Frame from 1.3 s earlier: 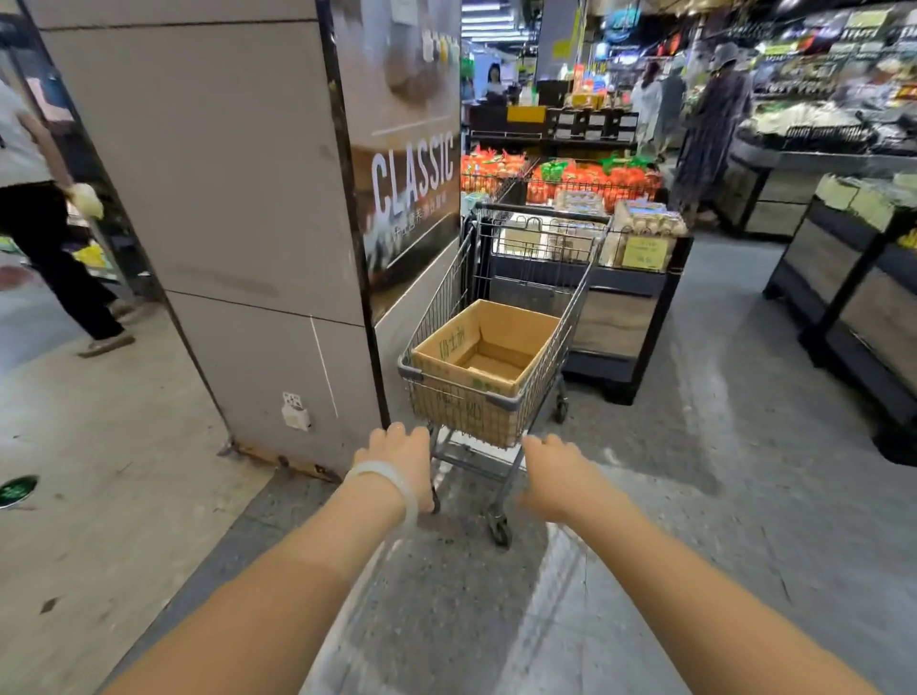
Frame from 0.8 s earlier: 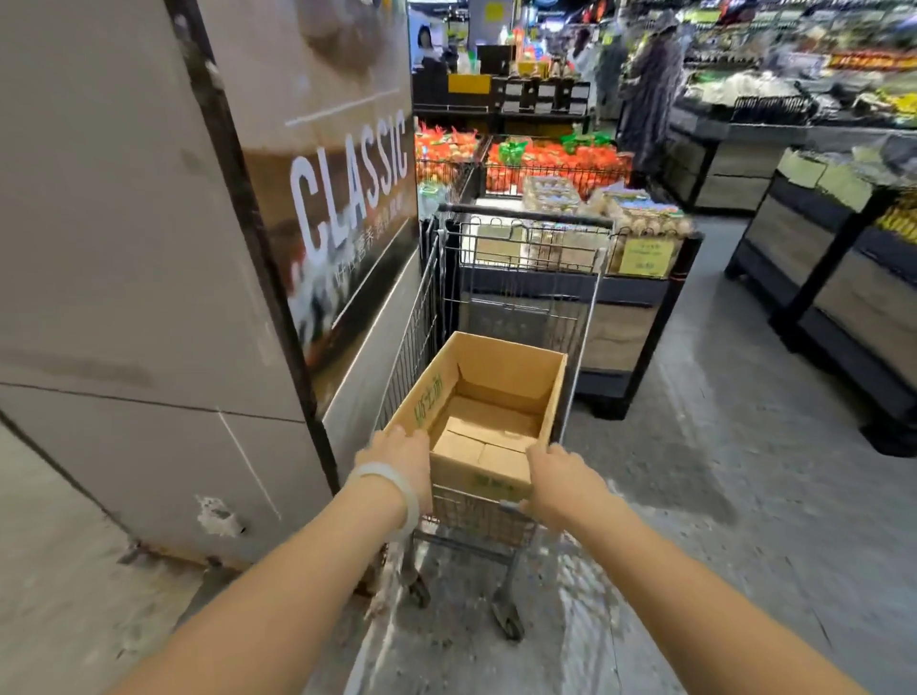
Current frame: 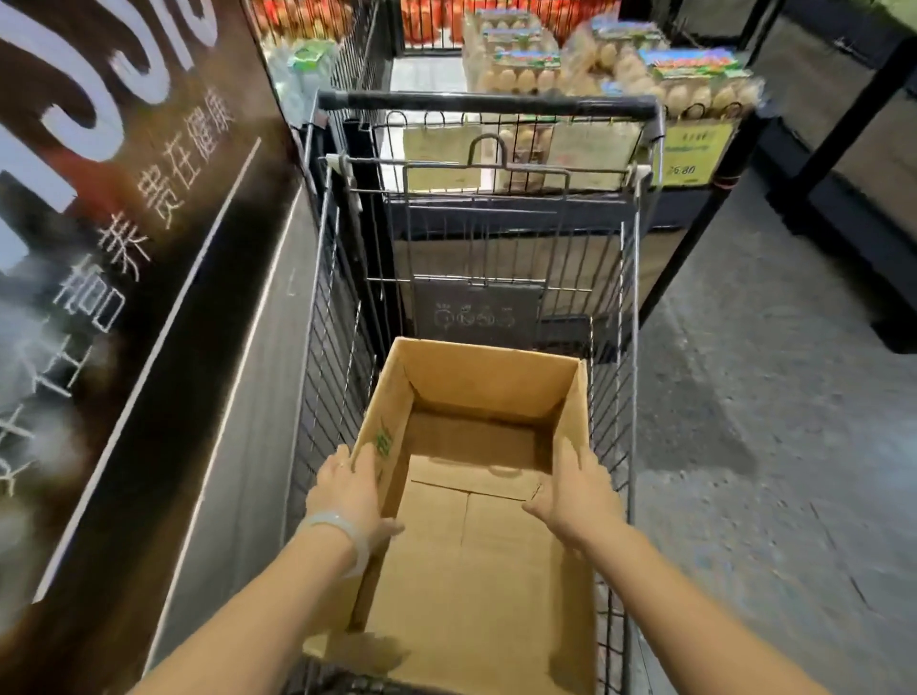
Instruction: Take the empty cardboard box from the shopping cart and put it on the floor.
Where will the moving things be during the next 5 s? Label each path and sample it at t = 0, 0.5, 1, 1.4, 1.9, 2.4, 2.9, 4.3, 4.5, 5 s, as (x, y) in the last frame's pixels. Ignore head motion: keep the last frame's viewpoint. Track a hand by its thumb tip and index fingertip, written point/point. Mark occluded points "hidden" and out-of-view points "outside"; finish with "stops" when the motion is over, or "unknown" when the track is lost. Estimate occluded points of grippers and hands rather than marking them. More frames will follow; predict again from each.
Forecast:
open brown cardboard box: (466, 509) (467, 492) (462, 481) (465, 429) (636, 452) hidden hidden hidden hidden hidden
left hand: (406, 517)/(366, 441) (379, 500)/(350, 434) (353, 465)/(340, 397) (308, 383)/(308, 286) (357, 279)/(398, 64) unknown
right hand: (520, 497)/(560, 436) (545, 501)/(589, 451) (577, 474)/(603, 406) (624, 367)/(648, 320) outside unknown

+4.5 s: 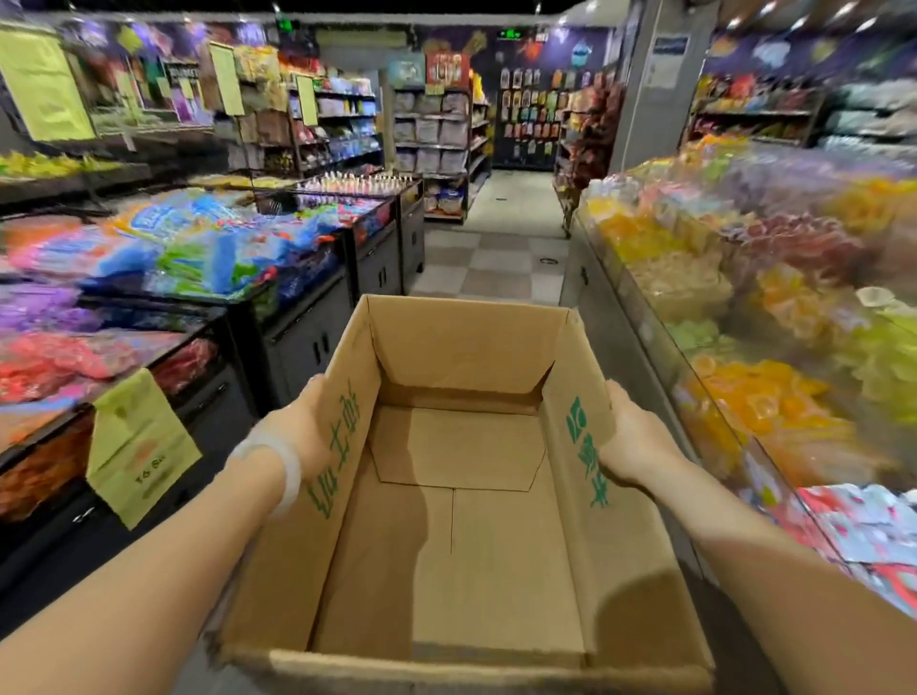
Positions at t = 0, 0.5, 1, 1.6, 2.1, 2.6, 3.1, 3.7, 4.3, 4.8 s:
open brown cardboard box: (458, 494) (490, 320) (484, 250) (499, 216) (499, 196) (512, 184) (522, 179) (553, 183) (577, 220) (581, 255)
left hand: (309, 443)/(315, 365) (413, 289)/(415, 252) (434, 228)/(435, 205) (465, 200)/(467, 185) (471, 183)/(473, 172) (491, 173)/(493, 163) (502, 171)/(504, 163) (541, 178)/(545, 171) (564, 217)/(568, 213) (570, 250)/(575, 247)
right hand: (585, 432)/(593, 391) (564, 292)/(569, 266) (536, 236)/(541, 220) (537, 204)/(542, 194) (529, 188)/(534, 178) (539, 180)/(544, 173) (544, 171)/(547, 171) (572, 183)/(581, 178) (590, 227)/(600, 221) (591, 262)/(601, 261)

